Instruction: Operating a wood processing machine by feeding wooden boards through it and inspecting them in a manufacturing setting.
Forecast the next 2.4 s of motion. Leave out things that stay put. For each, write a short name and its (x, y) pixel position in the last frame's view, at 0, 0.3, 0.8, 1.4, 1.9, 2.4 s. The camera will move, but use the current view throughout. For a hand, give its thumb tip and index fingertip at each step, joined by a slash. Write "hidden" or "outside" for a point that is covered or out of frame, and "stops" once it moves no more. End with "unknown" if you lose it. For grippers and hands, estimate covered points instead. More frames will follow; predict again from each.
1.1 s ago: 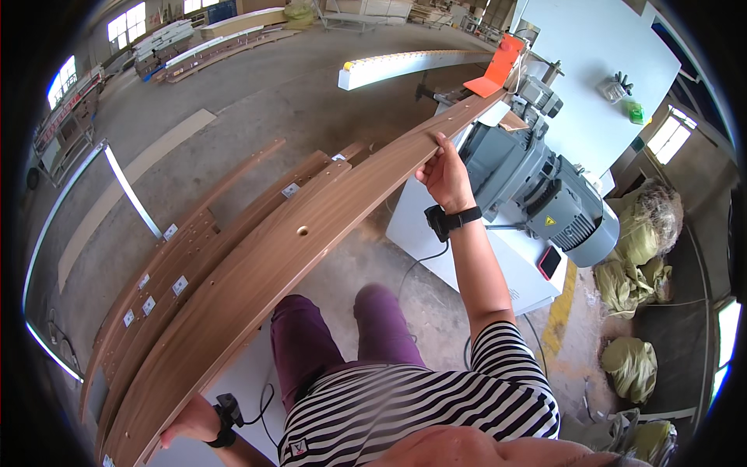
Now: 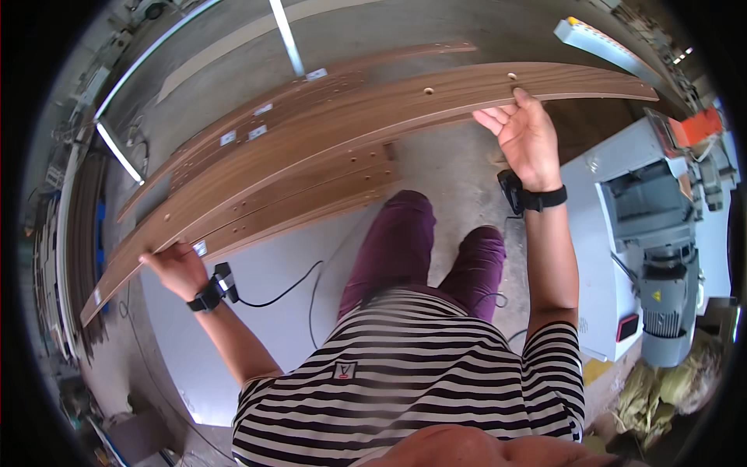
long brown wooden board with drilled holes: (301, 140) (248, 197) (262, 186) (238, 207) (258, 205) (258, 205)
left hand: (141, 258)/(144, 233) (193, 239)/(197, 242) (230, 217)/(237, 228) (282, 200)/(261, 190) (278, 198)/(261, 188) (376, 191)/(397, 154)
right hand: (521, 89)/(502, 87) (436, 138)/(427, 139) (434, 148)/(425, 151) (487, 180)/(485, 176) (459, 243)/(463, 233) unknown

